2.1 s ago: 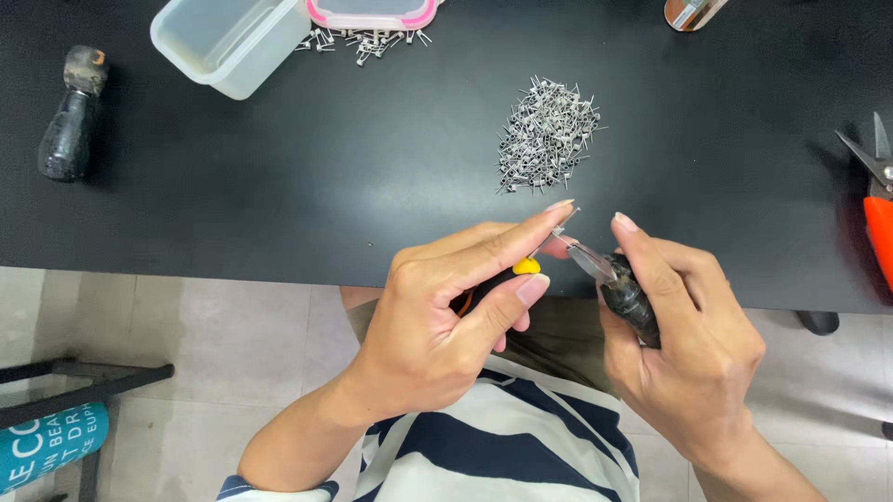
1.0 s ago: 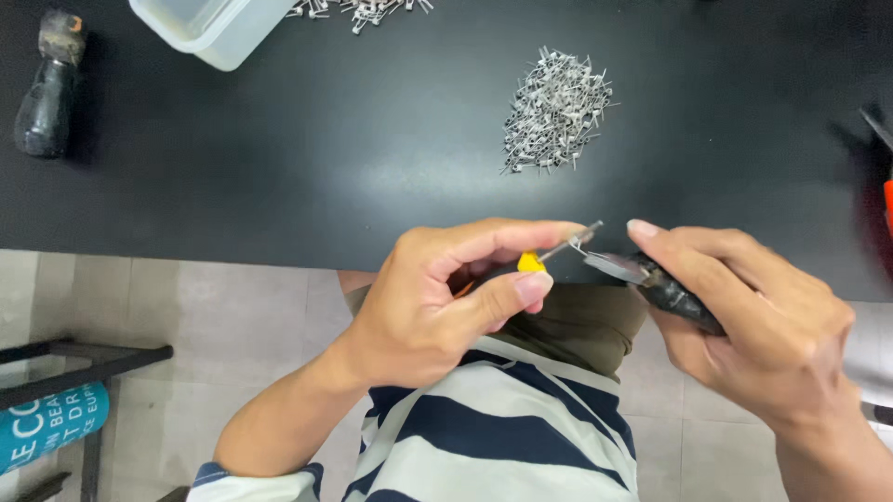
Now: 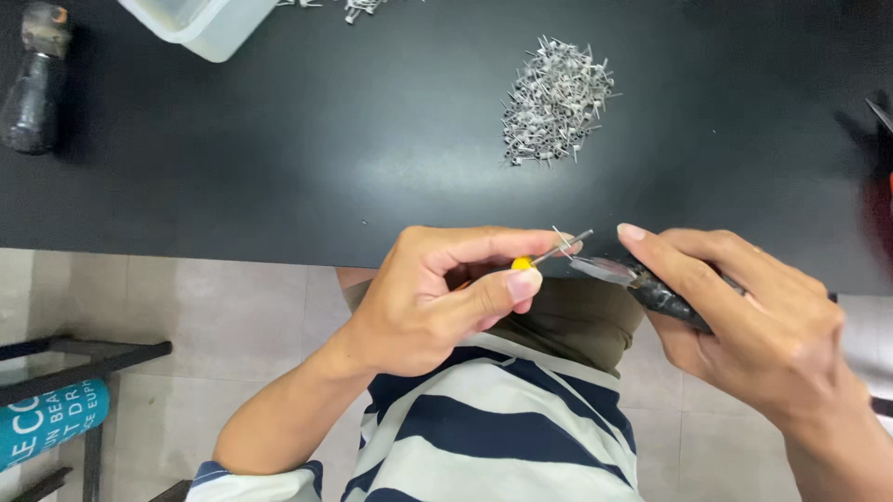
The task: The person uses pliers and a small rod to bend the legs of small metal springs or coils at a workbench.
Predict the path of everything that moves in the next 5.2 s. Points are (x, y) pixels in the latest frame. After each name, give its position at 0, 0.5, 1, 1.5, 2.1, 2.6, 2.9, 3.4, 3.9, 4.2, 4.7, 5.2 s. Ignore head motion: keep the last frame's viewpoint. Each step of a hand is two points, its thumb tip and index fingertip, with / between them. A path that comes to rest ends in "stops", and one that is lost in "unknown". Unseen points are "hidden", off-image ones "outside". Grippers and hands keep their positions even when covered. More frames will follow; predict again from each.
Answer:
small screwdriver with black and yellow handle: (520, 264) (511, 260) (509, 289) (470, 270) (458, 289) hidden hidden hidden hidden hidden (486, 333) (480, 332)
pliers with black taped handles: (659, 294) (658, 296) (658, 304) (653, 321) (654, 335) (677, 378) (657, 367) (653, 374) (657, 371) (655, 369) (688, 350) (651, 376)
small metal torsion spring: (564, 245) (554, 242) (547, 258) (544, 257) (532, 281) (518, 372) (522, 389) (524, 388) (518, 381) (516, 379) (521, 400) (523, 401)
left hand: (529, 276)/(556, 238) (531, 273)/(558, 253) (531, 266)/(544, 264) (525, 257)/(540, 259) (514, 271)/(527, 264) (523, 362)/(514, 346) (530, 375)/(525, 357) (518, 353)/(522, 359) (514, 341)/(519, 353) (513, 353)/(515, 356) (522, 365)/(512, 370) (518, 379)/(508, 383)
right hand: (656, 265)/(633, 237) (665, 280)/(631, 241) (664, 287)/(627, 248) (656, 305)/(625, 260) (651, 355)/(622, 275) (626, 352)/(617, 329) (633, 339)/(581, 326) (643, 350)/(581, 319) (641, 351)/(589, 316) (640, 343)/(590, 319) (640, 327)/(628, 300) (624, 339)/(577, 339)

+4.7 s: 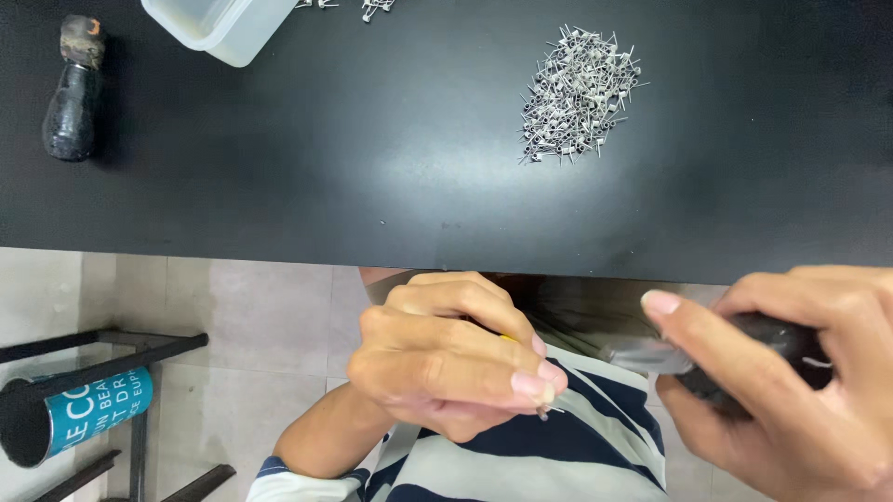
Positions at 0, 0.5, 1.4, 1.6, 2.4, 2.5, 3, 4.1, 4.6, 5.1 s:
small screwdriver with black and yellow handle: (508, 339) (502, 338) hidden hidden hidden hidden hidden (552, 324) (513, 276) (522, 266)
pliers with black taped handles: (726, 358) (684, 386) (672, 385) (679, 388) (679, 384) (678, 386) (690, 390) (689, 309) (648, 345) (569, 351)
small metal torsion spring: (544, 409) (546, 408) (539, 409) (538, 409) (548, 397) (551, 403) (546, 406) (610, 317) (567, 274) (571, 260)
left hand: (546, 373)/(535, 378) (542, 387)/(531, 391) (538, 414)/(532, 391) (544, 403)/(531, 389) (554, 378)/(545, 376) (556, 385)/(545, 378) (556, 396)/(543, 387) (560, 336)/(618, 316) (535, 303)/(565, 277) (541, 282)/(567, 260)
right hand: (673, 332)/(660, 304) (655, 345)/(604, 344) (624, 365)/(589, 353) (633, 371)/(597, 345) (678, 355)/(607, 330) (679, 355)/(606, 333) (688, 366)/(618, 338) (626, 332)/(643, 287) (633, 344)/(614, 306) (564, 357)/(519, 321)

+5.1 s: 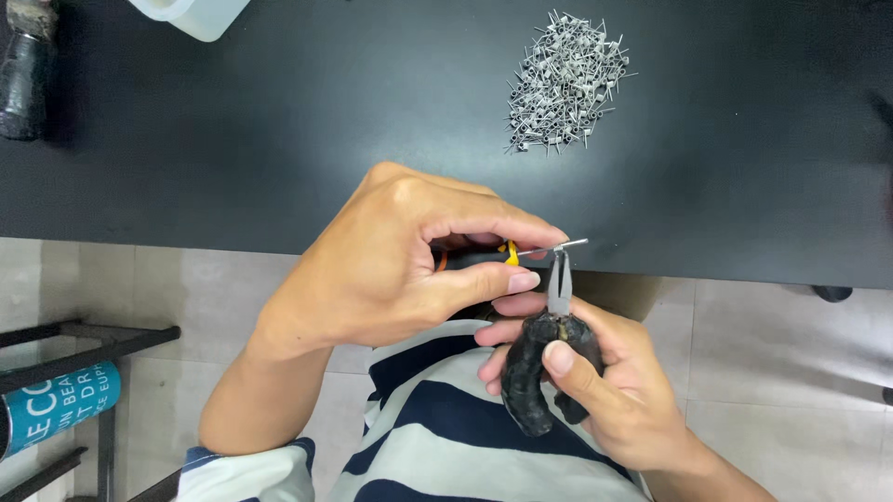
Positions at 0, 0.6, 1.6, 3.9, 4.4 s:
small screwdriver with black and yellow handle: (509, 254) (502, 255) (496, 262) (511, 213) (546, 243)
pliers with black taped handles: (555, 342) (553, 339) (581, 355) (835, 192) (835, 192)
orange-handled snips: hidden hidden hidden (831, 302) (604, 268)
small metal torsion spring: (560, 248) (550, 249) (542, 257) (558, 182) (570, 195)
left hand: (529, 270)/(556, 248) (519, 261)/(546, 248) (521, 281)/(540, 255) (546, 247)/(564, 197) (577, 257)/(553, 196)
right hand: (550, 347)/(504, 311) (553, 347)/(513, 324) (569, 366)/(533, 342) (767, 327)/(765, 251) (590, 307)/(566, 241)

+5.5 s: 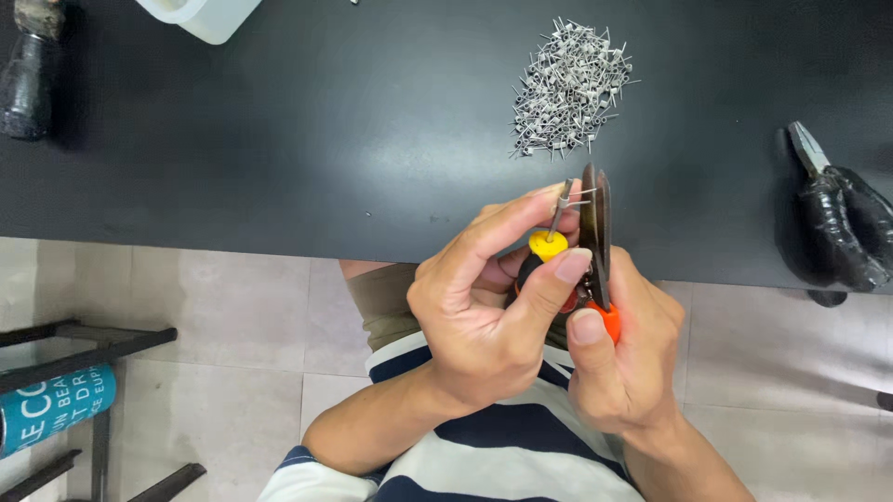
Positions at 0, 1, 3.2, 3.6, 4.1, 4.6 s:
small screwdriver with black and yellow handle: (547, 245) (541, 286) (405, 154) (500, 226) (487, 198) (487, 211)
orange-handled snips: (594, 276) (724, 241) hidden hidden outside outside
small metal torsion spring: (565, 202) (596, 274) hidden hidden hidden hidden
small metal torsion spring: hidden hidden hidden hidden (582, 208) (563, 203)
small tangle of metal springs: hidden hidden hidden hidden (559, 176) (565, 207)
left hand: (575, 258)/(549, 206) (564, 285)/(585, 231) (435, 175)/(426, 130) (509, 238)/(534, 203) (502, 211)/(518, 176) (507, 228)/(520, 195)
right hand: (587, 314)/(568, 280) (692, 282)/(646, 228) (803, 184)/(806, 156) (603, 174)/(592, 143) (611, 168)/(569, 145) (572, 198)/(578, 192)

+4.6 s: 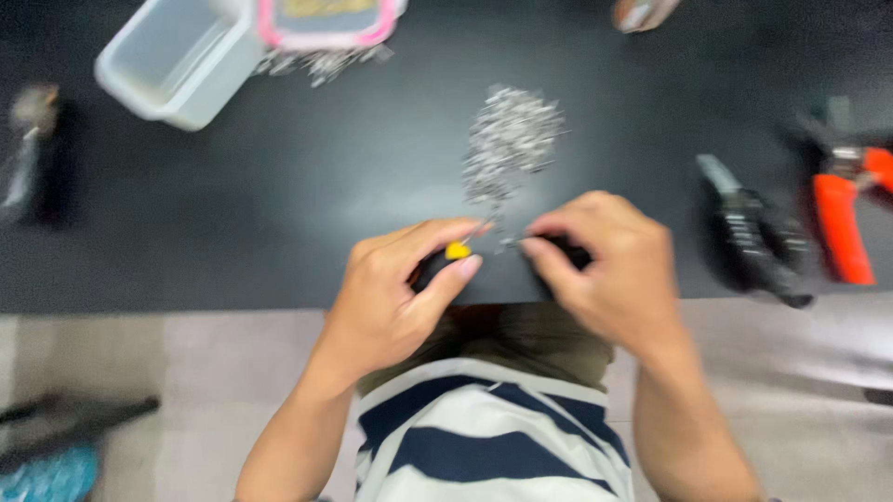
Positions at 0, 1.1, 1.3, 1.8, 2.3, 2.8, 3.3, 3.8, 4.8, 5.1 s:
small screwdriver with black and yellow handle: (456, 251) (531, 330) (535, 339) (506, 271) (524, 277) (528, 273) (521, 274) (515, 273) (508, 289) (514, 285)
pliers with black taped handles: (749, 226) (749, 226) (749, 226) (777, 215) (626, 291) (622, 289) (625, 298) (640, 309) (635, 309) (633, 316)
small metal torsion spring: (525, 240) (572, 323) (576, 332) (543, 244) (558, 241) (559, 235) (554, 243) (547, 244) (547, 271) (544, 258)
left hand: (474, 264)/(484, 236) (541, 345)/(557, 328) (545, 356)/(577, 322) (523, 285)/(549, 246) (538, 292)/(560, 227) (546, 296)/(561, 224) (533, 287)/(545, 217) (520, 282)/(536, 236) (517, 306)/(545, 267) (519, 293)/(536, 250)
right hand: (533, 235)/(537, 229) (582, 322)/(566, 319) (578, 329)/(585, 326) (774, 269)/(780, 183) (621, 285)/(620, 233) (637, 283)/(620, 232) (623, 272)/(629, 238) (649, 293)/(625, 257) (625, 287)/(608, 267) (637, 313)/(606, 271)

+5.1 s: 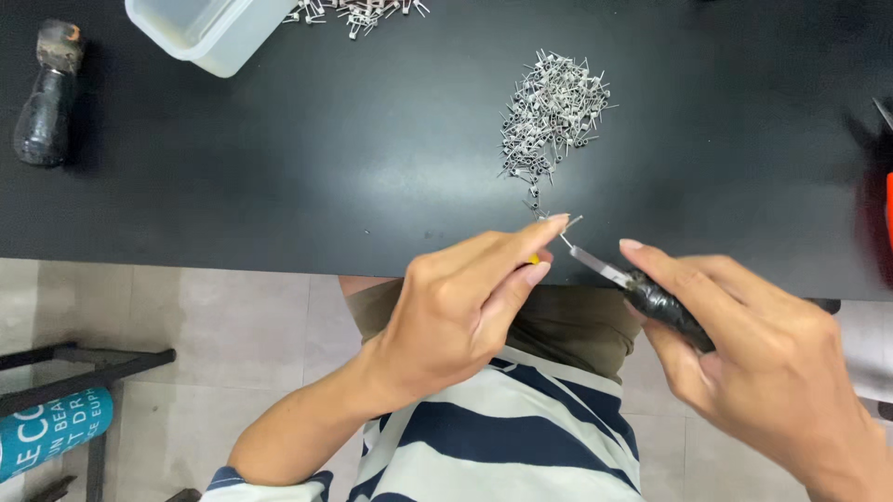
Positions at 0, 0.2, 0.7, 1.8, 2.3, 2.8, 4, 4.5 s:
small screwdriver with black and yellow handle: (532, 259) (527, 279) (520, 265) (472, 286) (469, 297) hidden hidden hidden
pliers with black taped handles: (652, 298) (656, 297) (658, 292) (651, 317) (650, 330) (665, 373) (651, 363) (684, 344)
small metal torsion spring: (564, 233) (569, 259) (557, 247) (544, 268) (537, 282) (518, 376) stops
left hand: (536, 268)/(557, 223) (534, 287)/(564, 255) (538, 275)/(556, 242) (523, 267)/(537, 270) (517, 271)/(528, 264) (523, 370)/(515, 355) (513, 344)/(522, 357) (512, 356)/(513, 354)
right hand: (656, 296)/(628, 250) (646, 281)/(631, 245) (676, 285)/(633, 244) (649, 312)/(621, 268) (643, 353)/(624, 272) (630, 347)/(608, 333) (636, 347)/(583, 324) (650, 322)/(622, 306)

